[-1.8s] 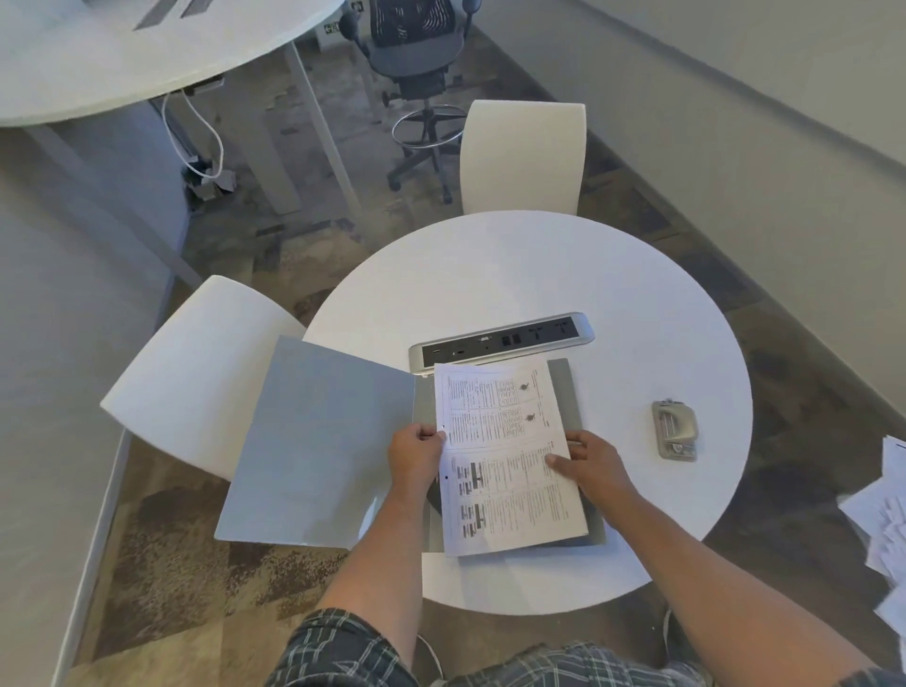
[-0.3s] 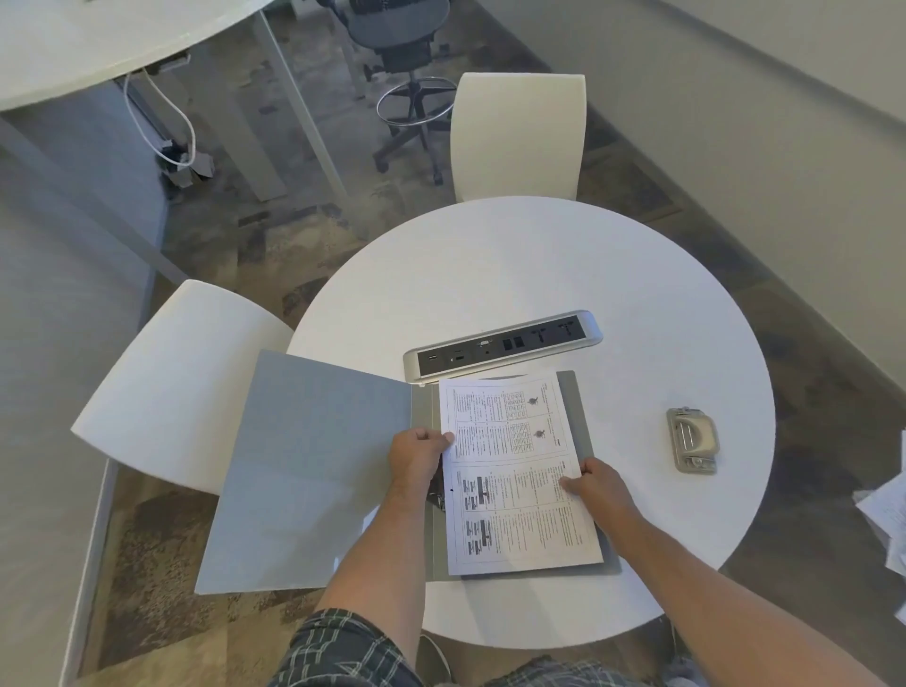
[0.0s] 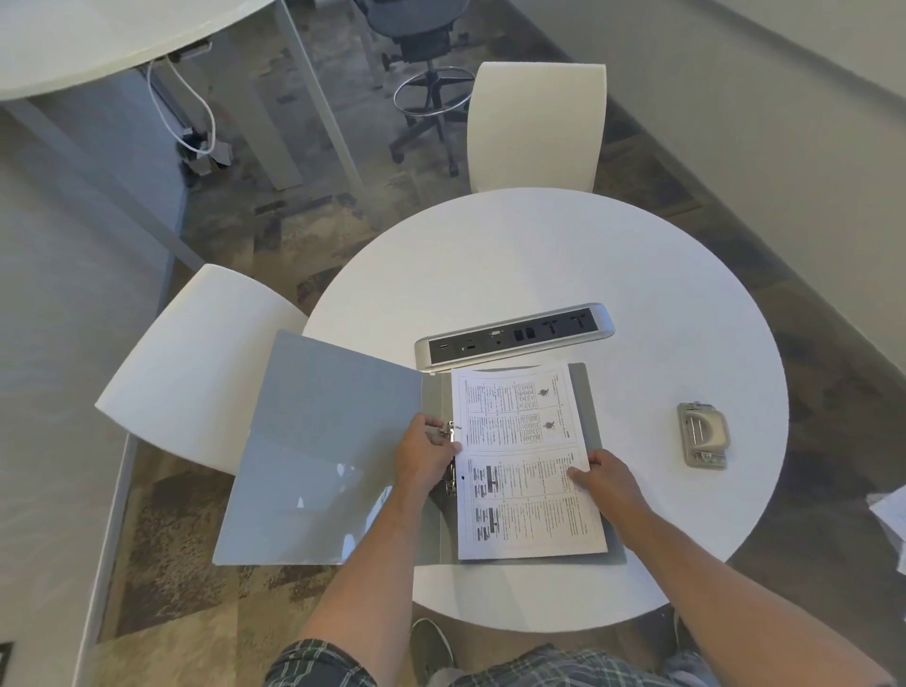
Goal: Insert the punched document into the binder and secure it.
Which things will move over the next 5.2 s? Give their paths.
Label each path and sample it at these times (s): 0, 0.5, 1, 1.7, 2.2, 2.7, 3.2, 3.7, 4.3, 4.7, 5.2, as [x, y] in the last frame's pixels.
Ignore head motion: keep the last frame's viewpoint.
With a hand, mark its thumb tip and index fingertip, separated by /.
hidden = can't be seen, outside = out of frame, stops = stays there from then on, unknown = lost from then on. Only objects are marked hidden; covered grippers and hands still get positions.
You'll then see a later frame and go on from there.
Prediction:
punched printed document: [525, 460] [522, 460] [521, 463] [524, 463] [522, 463] [518, 460] [519, 460] [521, 460] [513, 466] [498, 465] [505, 465]
left hand: [459, 447]/[439, 428] [463, 485]/[454, 488] [454, 484]/[449, 485] [463, 493]/[454, 492] [464, 486]/[441, 474] [442, 493]/[444, 481] [446, 489]/[448, 478] [454, 472]/[458, 477] [442, 474]/[446, 480] [430, 470]/[441, 470] [450, 480]/[450, 482]
right hand: [572, 472]/[577, 471] [572, 473]/[578, 474] [571, 480]/[575, 475] [571, 488]/[580, 470] [503, 508]/[485, 461] [483, 524]/[465, 474] [482, 524]/[464, 472] [523, 502]/[532, 455] [538, 489]/[556, 455] [526, 488]/[558, 464] [526, 468]/[559, 461]

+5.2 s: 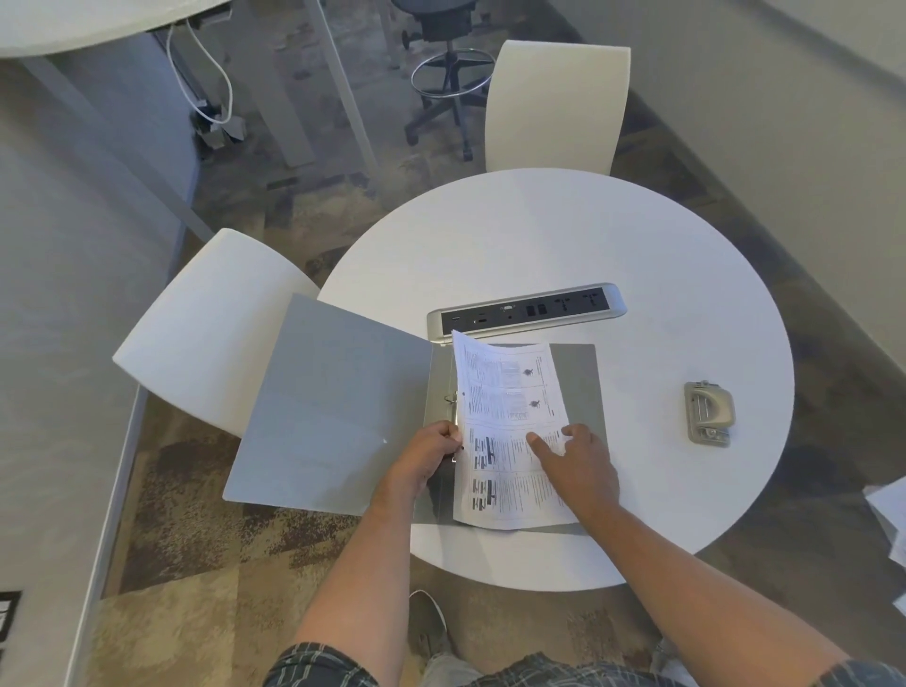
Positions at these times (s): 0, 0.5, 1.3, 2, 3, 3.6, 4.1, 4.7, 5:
punched printed document: [512, 432] [547, 452] [544, 454] [540, 451] stops
left hand: [458, 444]/[459, 445] [482, 447]/[480, 450] [468, 441]/[450, 450] [467, 443]/[451, 445] [464, 455]/[454, 450] [464, 416]/[458, 437] [458, 423]/[455, 433] [464, 414]/[456, 431] [458, 409]/[456, 420]
right hand: [534, 434]/[566, 431] [484, 475]/[485, 431] [489, 495]/[483, 440] [491, 501]/[490, 442] [468, 449]/[462, 448] [468, 448]/[463, 442] [463, 441]/[458, 443] [459, 439]/[454, 435] [464, 456]/[458, 451]

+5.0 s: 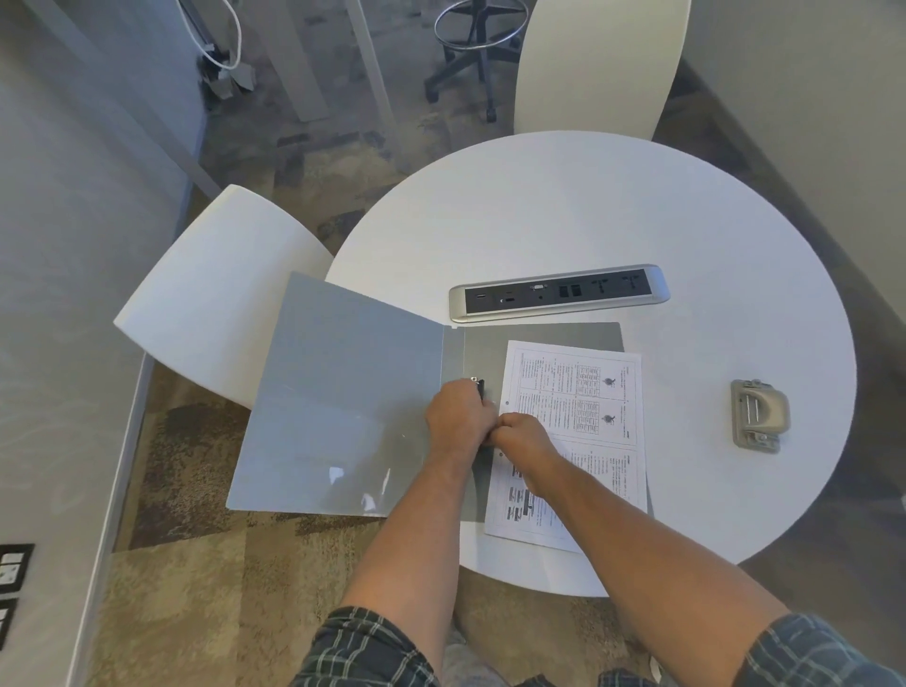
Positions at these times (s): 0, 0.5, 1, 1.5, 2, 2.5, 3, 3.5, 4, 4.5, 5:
punched printed document: [569, 439] [569, 439] [569, 439] [569, 439] [570, 439] [577, 443] [579, 442] [556, 412] [544, 421] [552, 413] [549, 411]
left hand: [484, 397]/[481, 409] [465, 400]/[463, 405] [450, 438]/[451, 431] [480, 466]/[470, 456] [509, 488]/[478, 489] [542, 501]/[524, 523] [554, 471]/[534, 472] [518, 472]/[509, 449] [474, 393]/[469, 412] [480, 381]/[478, 392] [473, 379]/[477, 390]
right hand: [488, 448]/[481, 442] [476, 446]/[478, 438] [476, 451]/[478, 443] [507, 467]/[486, 456] [572, 439]/[577, 419] [575, 462]/[595, 435] [576, 450]/[596, 431] [603, 412]/[611, 410] [582, 423]/[582, 408] [592, 411]/[592, 411] [595, 420]/[594, 416]

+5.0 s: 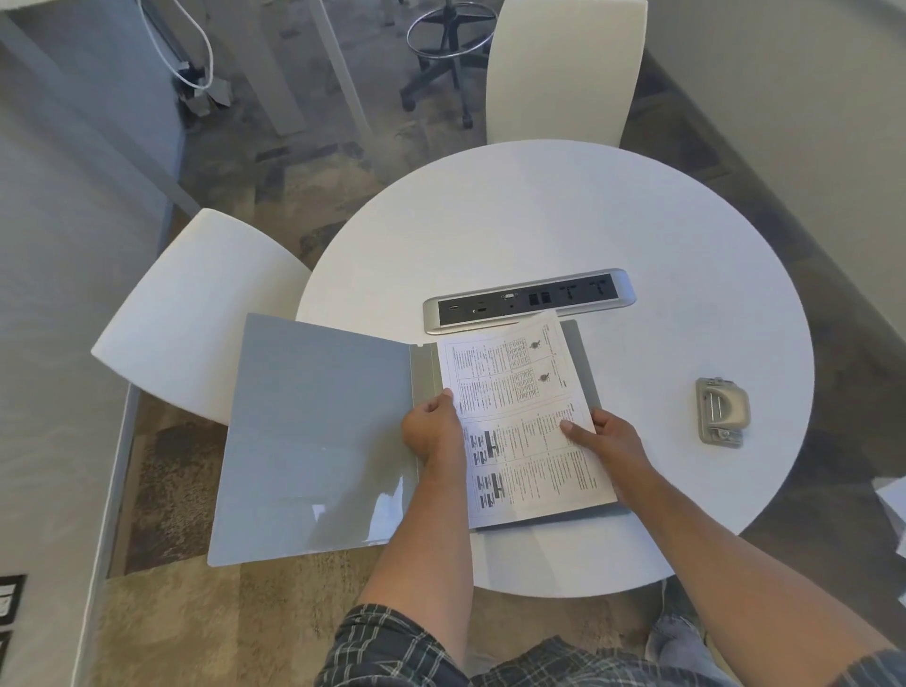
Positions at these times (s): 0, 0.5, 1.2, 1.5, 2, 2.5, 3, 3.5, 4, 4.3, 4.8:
left hand: [446, 391]/[449, 402] [448, 399]/[455, 408] [451, 443]/[444, 454] [453, 452]/[450, 457] [453, 446]/[455, 448] [457, 392]/[452, 396] [450, 399]/[440, 405] [452, 406]/[440, 403] [444, 456]/[446, 451] [442, 470]/[439, 447] [451, 439]/[447, 451]
right hand: [563, 426]/[563, 422] [566, 425]/[567, 417] [563, 435]/[566, 425] [568, 433]/[574, 425] [573, 444]/[577, 411] [565, 428]/[565, 416] [571, 423]/[574, 427] [541, 435]/[541, 398] [476, 470]/[462, 436] [457, 482]/[460, 435] [452, 489]/[458, 434]

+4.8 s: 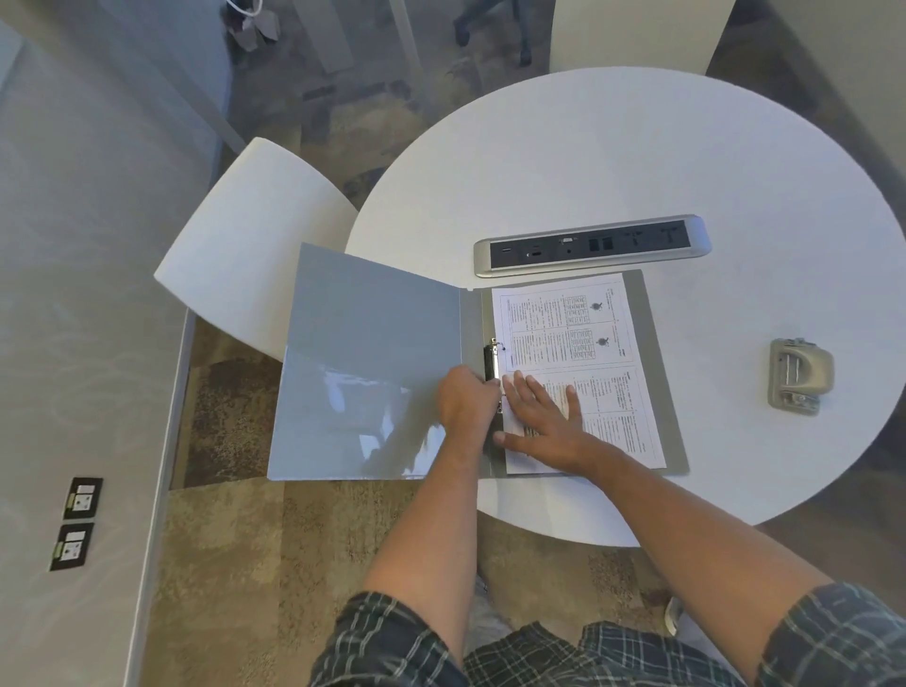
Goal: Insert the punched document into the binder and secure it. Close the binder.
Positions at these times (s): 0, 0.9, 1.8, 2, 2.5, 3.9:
grey ring binder: [474, 380] [474, 380] [474, 381] [474, 386] [474, 389] [580, 376]
left hand: [498, 381]/[492, 393] [506, 365]/[511, 371] [499, 396]/[504, 408] [462, 349]/[456, 333] [348, 306]/[301, 310] [548, 446]/[552, 380]
right hand: [496, 430]/[505, 378] [500, 430]/[510, 376] [524, 407]/[519, 376] [516, 403]/[516, 376] [533, 414]/[513, 372] [651, 433]/[638, 385]

